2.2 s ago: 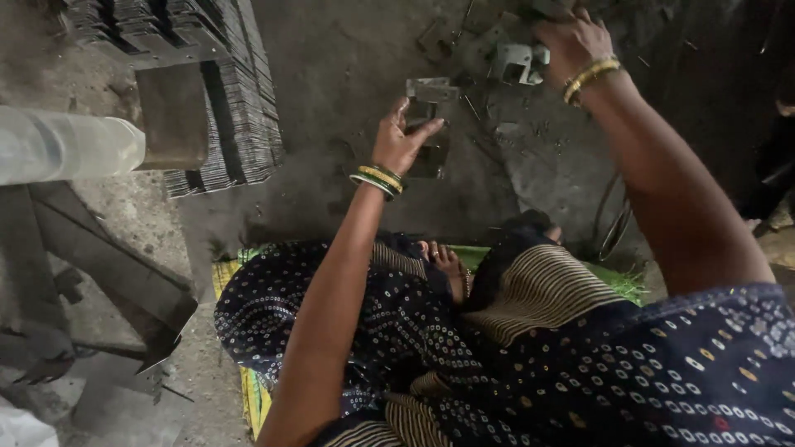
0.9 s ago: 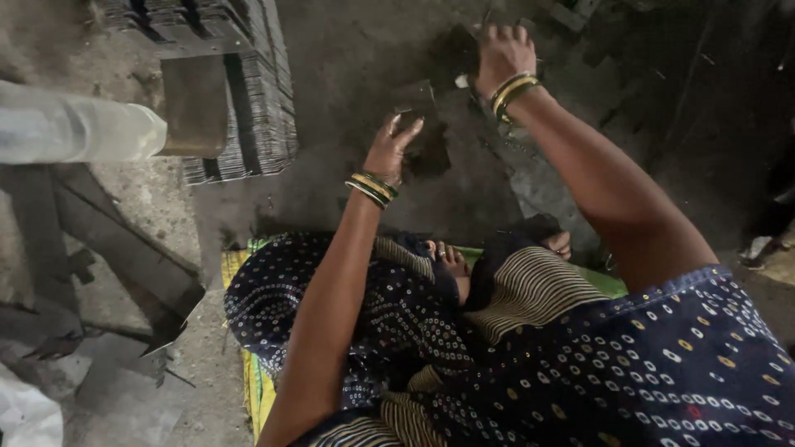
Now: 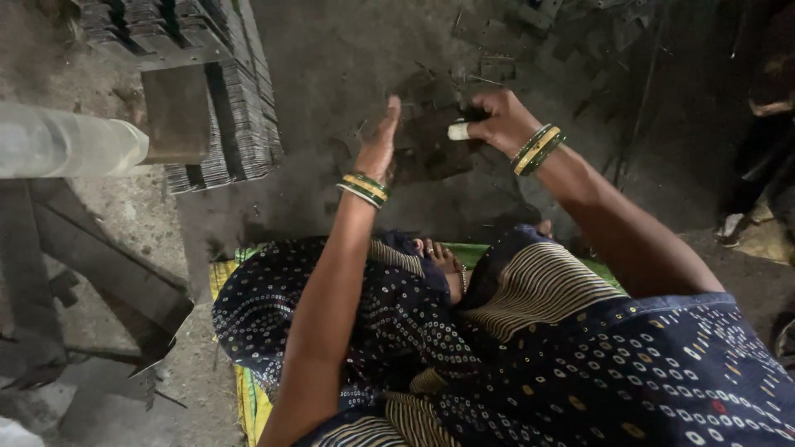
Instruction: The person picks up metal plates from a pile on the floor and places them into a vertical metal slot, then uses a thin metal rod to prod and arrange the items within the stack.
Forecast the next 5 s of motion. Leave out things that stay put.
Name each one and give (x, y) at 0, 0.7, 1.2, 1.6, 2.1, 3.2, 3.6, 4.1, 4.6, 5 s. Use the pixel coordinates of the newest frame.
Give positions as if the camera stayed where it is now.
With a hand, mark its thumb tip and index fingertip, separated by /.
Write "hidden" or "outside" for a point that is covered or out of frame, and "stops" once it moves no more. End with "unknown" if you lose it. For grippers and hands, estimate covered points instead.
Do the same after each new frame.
bunch of notched metal plates: (416, 139) (407, 138) (417, 126) (416, 118) (410, 135) (371, 155) (341, 168) (355, 174) (356, 161) (422, 117)
E-shaped metal plate: hidden (483, 75) (467, 59) (417, 105) (410, 125) hidden hidden hidden hidden hidden
left hand: (390, 106)/(391, 110) (389, 127)/(390, 126) (412, 112)/(401, 105) (386, 98)/(396, 99) (371, 111)/(406, 106) (340, 137)/(361, 131) (309, 150)/(339, 141) (330, 156)/(357, 147) (330, 141)/(359, 131) (410, 97)/(430, 96)
right hand: (458, 131)/(464, 121) (510, 84)/(491, 52) (512, 91)/(513, 81) (521, 103)/(541, 60) (478, 98)/(519, 45) (493, 63)/(504, 34) (558, 139)/(574, 125) (428, 137)/(428, 122) (508, 42)/(520, 37) outside

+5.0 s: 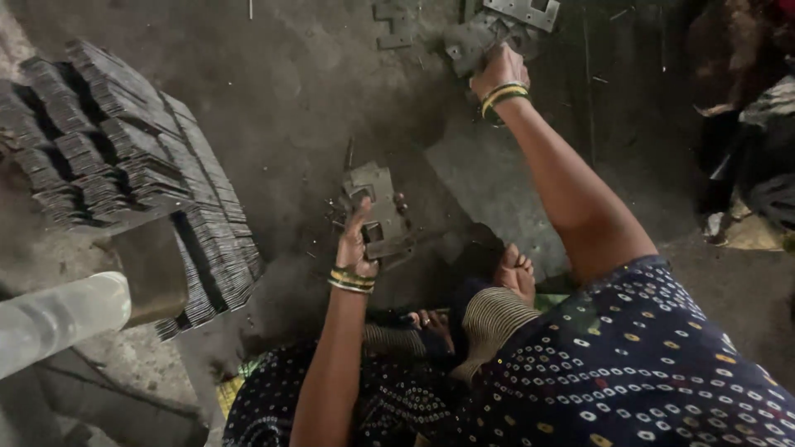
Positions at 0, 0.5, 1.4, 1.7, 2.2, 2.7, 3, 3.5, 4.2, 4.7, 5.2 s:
bunch of notched metal plates: (379, 217) (402, 192) (404, 167) (408, 168) (397, 183) (401, 193) (397, 198) (395, 195) (388, 209) (387, 215) (387, 226)
shiny E-shaped metal plate: hidden hidden (484, 4) (484, 4) (454, 95) (397, 196) (394, 203) hidden hidden hidden hidden
E-shaped metal plate: hidden hidden hidden hidden hidden (474, 37) (474, 37) (474, 37) (445, 96) (416, 155) (416, 155)
E-shaped metal plate: hidden hidden hidden hidden hidden hidden hidden hidden (450, 140) (455, 163) (454, 212)
left hand: (362, 204)/(382, 196) (386, 174)/(405, 170) (366, 146)/(397, 139) (368, 148)/(390, 142) (357, 153)/(387, 144) (374, 159)/(408, 157) (376, 166)/(405, 166) (361, 173)/(379, 162) (380, 201)/(392, 193) (351, 219)/(363, 195) (363, 220)/(378, 210)
right hand: (475, 75)/(493, 55) (466, 124)/(476, 104) (503, 83)/(495, 53) (464, 124)/(442, 100) (465, 94)/(466, 67) (493, 122)/(471, 100) (513, 141)/(480, 116) (471, 138)/(461, 115) (468, 148)/(469, 119) (454, 171)/(461, 133) (453, 206)/(468, 200)

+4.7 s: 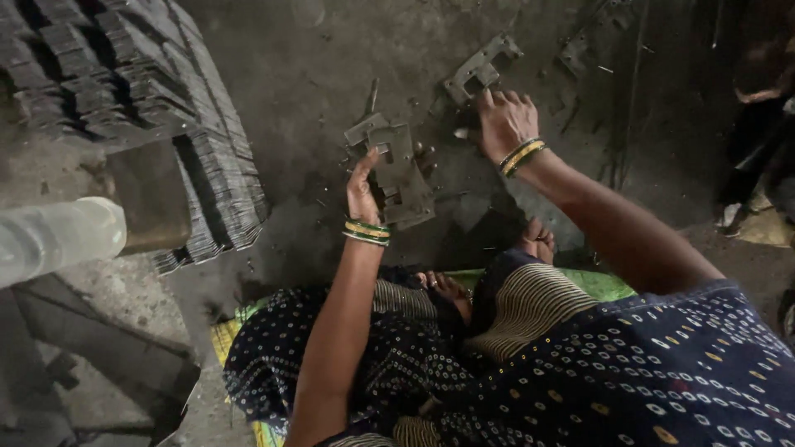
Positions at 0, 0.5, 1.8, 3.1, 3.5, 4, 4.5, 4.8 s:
bunch of notched metal plates: (400, 176) (397, 189) (401, 190) (311, 211) (359, 214) (417, 208) (415, 196) (412, 196)
E-shaped metal plate: (478, 124) (471, 177) hidden hidden hidden hidden hidden hidden
left hand: (363, 177)/(375, 153) (373, 180)/(388, 171) (376, 168)/(387, 158) (318, 205)/(307, 183) (365, 205)/(356, 185) (418, 199)/(418, 189) (376, 163)/(412, 160) (372, 165)/(405, 162)
right hand: (476, 134)/(489, 92) (471, 171)/(486, 166) (460, 170)/(459, 149) (398, 188)/(399, 188) (508, 144)/(507, 123) (519, 122)/(515, 98) (575, 156)/(584, 116) (543, 137)/(542, 120)

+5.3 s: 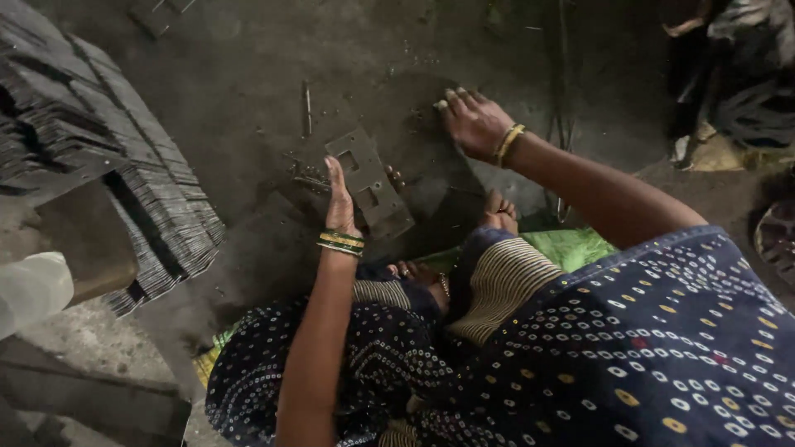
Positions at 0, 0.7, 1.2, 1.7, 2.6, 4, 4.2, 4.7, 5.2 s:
bunch of notched metal plates: (369, 186) (367, 201) (364, 197) (360, 204) (313, 218) (320, 223) (299, 229) (170, 195) (39, 139)
left hand: (314, 171)/(362, 156) (326, 184)/(335, 171) (331, 185)/(336, 171) (321, 190)/(357, 180) (296, 204)/(322, 193) (289, 218)/(304, 198) (276, 228)/(297, 206) (173, 227)/(137, 165) (107, 192)/outside
right hand: (458, 127)/(446, 98) (599, 47)/(632, 33) outside (458, 18)/outside (395, 113)/(387, 84) (307, 193)/(295, 183) (301, 209)/(279, 202) (224, 199)/(185, 125) (149, 162)/(139, 88)

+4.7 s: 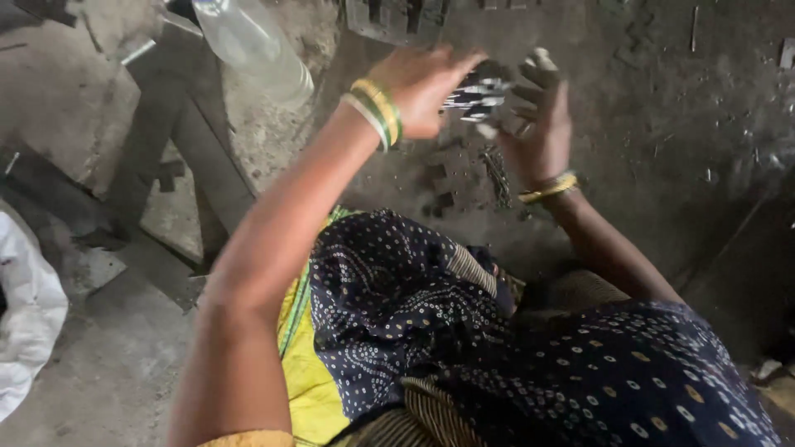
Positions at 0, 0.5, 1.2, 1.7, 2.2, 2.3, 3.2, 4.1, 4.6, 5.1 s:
bunch of notched metal plates: (472, 93) (416, 3) outside outside hidden hidden hidden hidden hidden hidden
left hand: (434, 114)/(466, 62) (392, 64)/outside outside outside outside outside (402, 118)/(387, 114) (407, 114)/(399, 109) (399, 114)/(391, 110) (385, 125)/(378, 126)
right hand: (485, 126)/(534, 63) (437, 70)/(482, 27) (404, 63)/outside outside outside outside (395, 53)/(388, 3) (430, 70)/(440, 1) outside outside

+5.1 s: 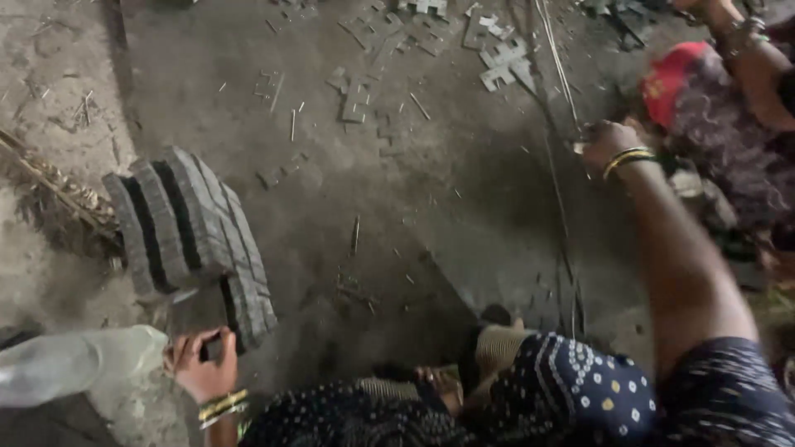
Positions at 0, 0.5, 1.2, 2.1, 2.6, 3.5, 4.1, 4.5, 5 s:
long thin metal rod: (559, 72) (560, 40) (539, 8) outside outside outside (367, 5) (442, 137) (383, 8)
left hand: (224, 330)/(217, 336) (207, 327)/(200, 341) (218, 302)/(213, 314) (221, 295)/(220, 309) (227, 290)/(223, 302) (223, 297)/(218, 310) (224, 302)/(219, 318) stops
right hand: (576, 149)/(595, 137) (568, 132)/(585, 120) (547, 77)/(546, 92) outside (377, 11)/(383, 34) (400, 37)/(394, 23) (429, 77)/(421, 64) (555, 261)/(554, 262) (425, 77)/(423, 65)

